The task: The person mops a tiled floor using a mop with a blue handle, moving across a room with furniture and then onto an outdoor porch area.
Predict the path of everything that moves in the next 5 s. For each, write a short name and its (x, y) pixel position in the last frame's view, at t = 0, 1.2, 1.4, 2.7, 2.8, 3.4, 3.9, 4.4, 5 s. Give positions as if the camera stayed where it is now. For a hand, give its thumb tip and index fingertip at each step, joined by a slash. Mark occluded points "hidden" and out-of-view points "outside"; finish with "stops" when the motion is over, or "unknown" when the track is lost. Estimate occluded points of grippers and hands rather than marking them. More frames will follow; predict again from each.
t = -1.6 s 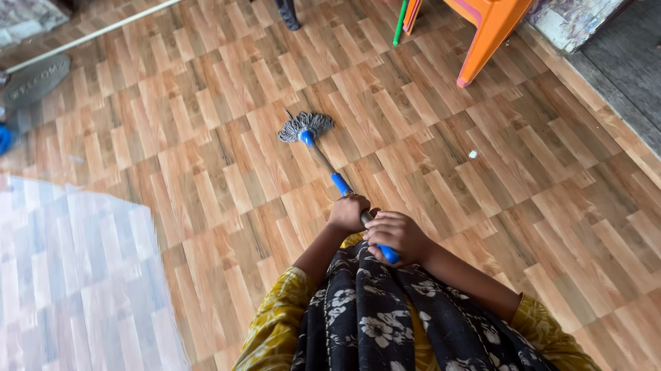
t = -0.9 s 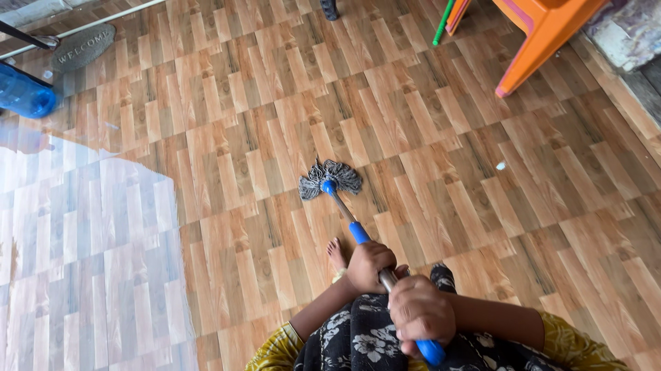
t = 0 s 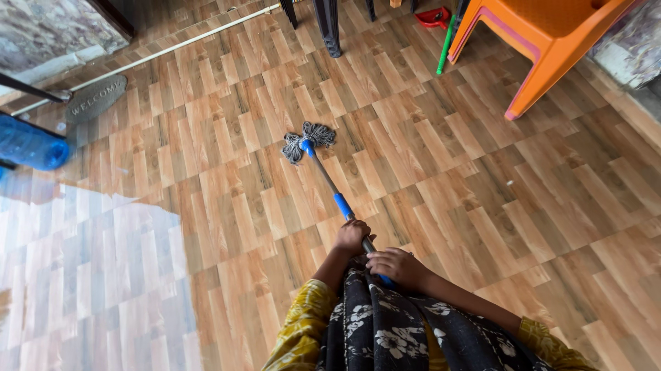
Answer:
string mop with blue-grip handle: (338, 195) (291, 309) (294, 260) (297, 346) (289, 338) (266, 255) (273, 255) outside outside
left hand: (378, 234)/(370, 234) (352, 340)/(339, 343) (343, 292)/(334, 296) outside/(340, 366) (347, 366)/(333, 364) (307, 290)/(301, 291) (317, 287)/(308, 288) outside outside
right hand: (378, 274)/(372, 271) outside (333, 358)/(338, 356) outside outside (297, 346)/(300, 340) (308, 344)/(309, 336) outside outside

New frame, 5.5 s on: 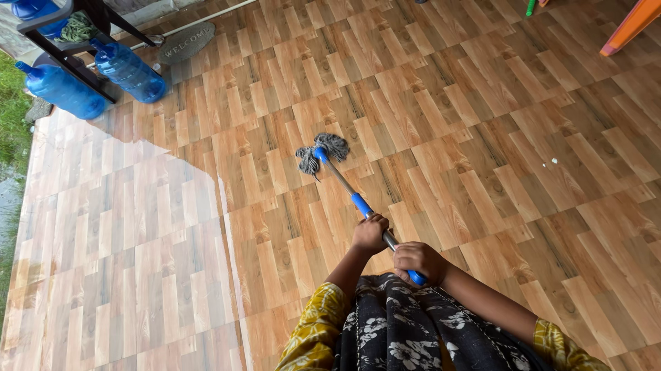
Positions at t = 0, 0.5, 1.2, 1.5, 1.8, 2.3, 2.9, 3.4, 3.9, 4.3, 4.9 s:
string mop with blue-grip handle: (354, 195) (365, 218) (364, 316) (357, 294) (340, 249) (333, 216) (357, 316) (357, 351) (341, 265) (339, 239) (338, 364)
left hand: (392, 232)/(386, 229) (405, 248)/(394, 249) (420, 340)/(409, 336) (414, 327)/(399, 324) (390, 284)/(378, 281) (371, 265)/(364, 256) (405, 333)/(394, 333) (427, 365)/(411, 365) (397, 297)/(385, 299) (383, 284)/(376, 282) outside
right hand: (398, 270)/(402, 269) (414, 290)/(417, 287) outside outside (389, 362)/(392, 349) (377, 311)/(374, 302) outside outside outside (385, 351)/(382, 337) outside

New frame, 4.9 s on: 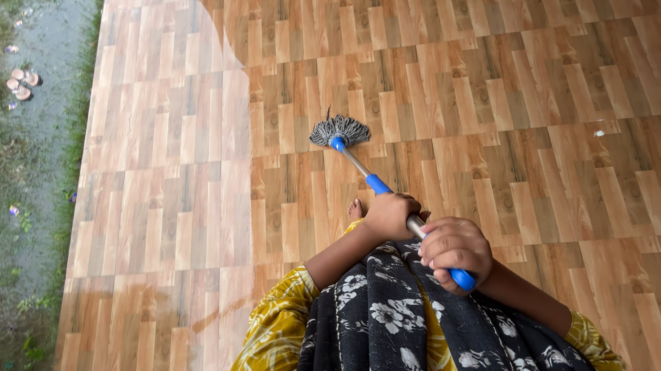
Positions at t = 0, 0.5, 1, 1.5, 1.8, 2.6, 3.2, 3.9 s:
string mop with blue-grip handle: (370, 177) (359, 203) (345, 161) (344, 133) (363, 130) (465, 166) (467, 107) (491, 124)
left hand: (425, 220)/(411, 219) (422, 254)/(403, 254) (381, 207)/(374, 208) (364, 200)/(370, 179) (396, 184)/(389, 173) (480, 219)/(464, 214) (467, 155)/(460, 152) (485, 189)/(497, 171)
right hand: (433, 270)/(435, 265) (436, 335)/(432, 318) (369, 257)/(382, 256) (360, 232)/(369, 229) (382, 210)/(389, 211) (491, 284)/(500, 285) (456, 200)/(467, 204) (485, 209)/(491, 213)

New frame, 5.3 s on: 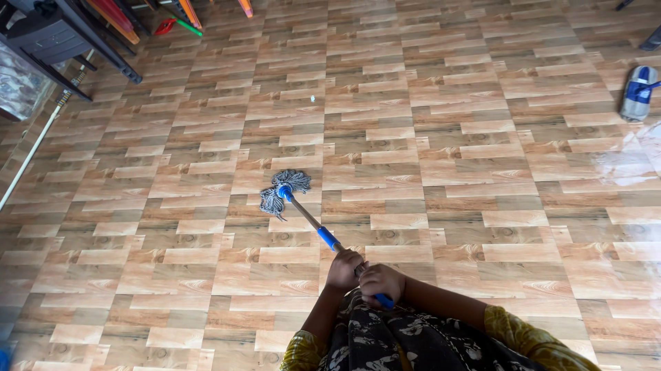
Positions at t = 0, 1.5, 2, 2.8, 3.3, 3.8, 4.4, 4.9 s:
string mop with blue-grip handle: (320, 229) (390, 317) (370, 266) (398, 265) (417, 319) (365, 267) (373, 192) (402, 198)
left hand: (367, 264)/(358, 267) (443, 370)/outside (401, 314)/(392, 314) (422, 309)/(416, 306) (461, 347)/(442, 350) (407, 327)/(393, 322) (391, 245)/(393, 233) (420, 261)/(422, 237)
right hand: (366, 301)/(372, 297) outside outside outside/(438, 364) outside outside (382, 285)/(388, 282) (420, 276)/(428, 279)

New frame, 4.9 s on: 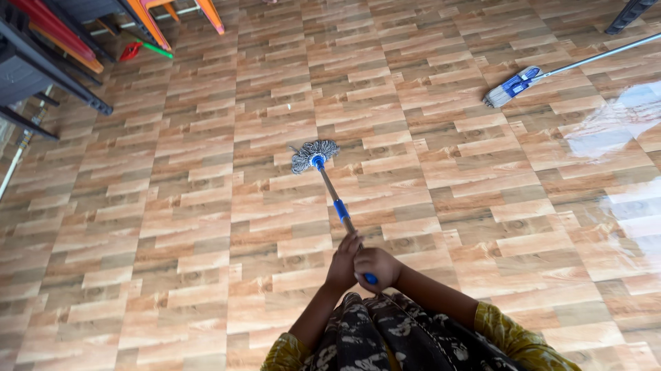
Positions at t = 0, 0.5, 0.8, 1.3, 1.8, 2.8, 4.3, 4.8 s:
string mop with blue-grip handle: (338, 202) (333, 237) (318, 246) (290, 233) (308, 182) (300, 271) (223, 214) (186, 330)
left hand: (363, 260)/(363, 237) (379, 275)/(375, 269) (376, 295)/(367, 295) (344, 294)/(337, 288) (341, 238)/(334, 236) (359, 298)/(347, 311) (270, 250)/(262, 253) (270, 368)/(257, 365)
right hand: (358, 275)/(365, 277) (357, 309)/(367, 311) (360, 364)/(361, 354) (325, 347)/(324, 338) (327, 267)/(329, 258) outside/(339, 370) (251, 286)/(248, 278) outside

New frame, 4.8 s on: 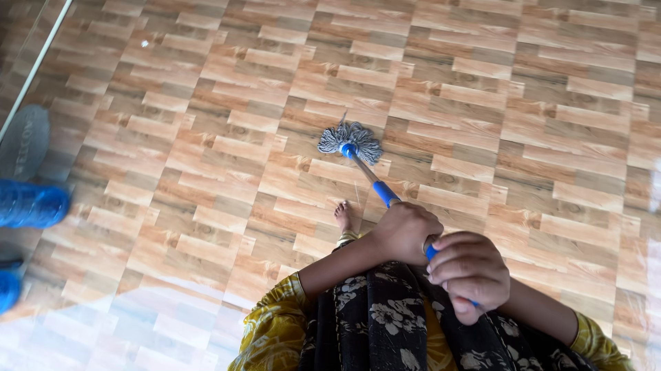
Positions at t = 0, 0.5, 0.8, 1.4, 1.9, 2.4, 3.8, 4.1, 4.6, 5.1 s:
string mop with blue-grip handle: (377, 183) (321, 168) (317, 141) (337, 159) (372, 229) (301, 208) (400, 259) (372, 259) (312, 233) (309, 214)
left hand: (439, 247)/(425, 240) (375, 234)/(367, 227) (358, 192)/(350, 191) (380, 195)/(371, 197) (434, 251)/(422, 245) (382, 244)/(370, 240) (456, 260)/(445, 254) (450, 276)/(437, 266) (396, 244)/(385, 243) (378, 233)/(372, 232)
right hand: (455, 297)/(448, 287) (371, 286)/(368, 272) (339, 229)/(342, 220) (379, 236)/(375, 224) (474, 301)/(464, 291) (395, 294)/(390, 282) (521, 326)/(504, 314) (513, 349)/(501, 336) (424, 294)/(422, 286) (399, 265)/(390, 261)

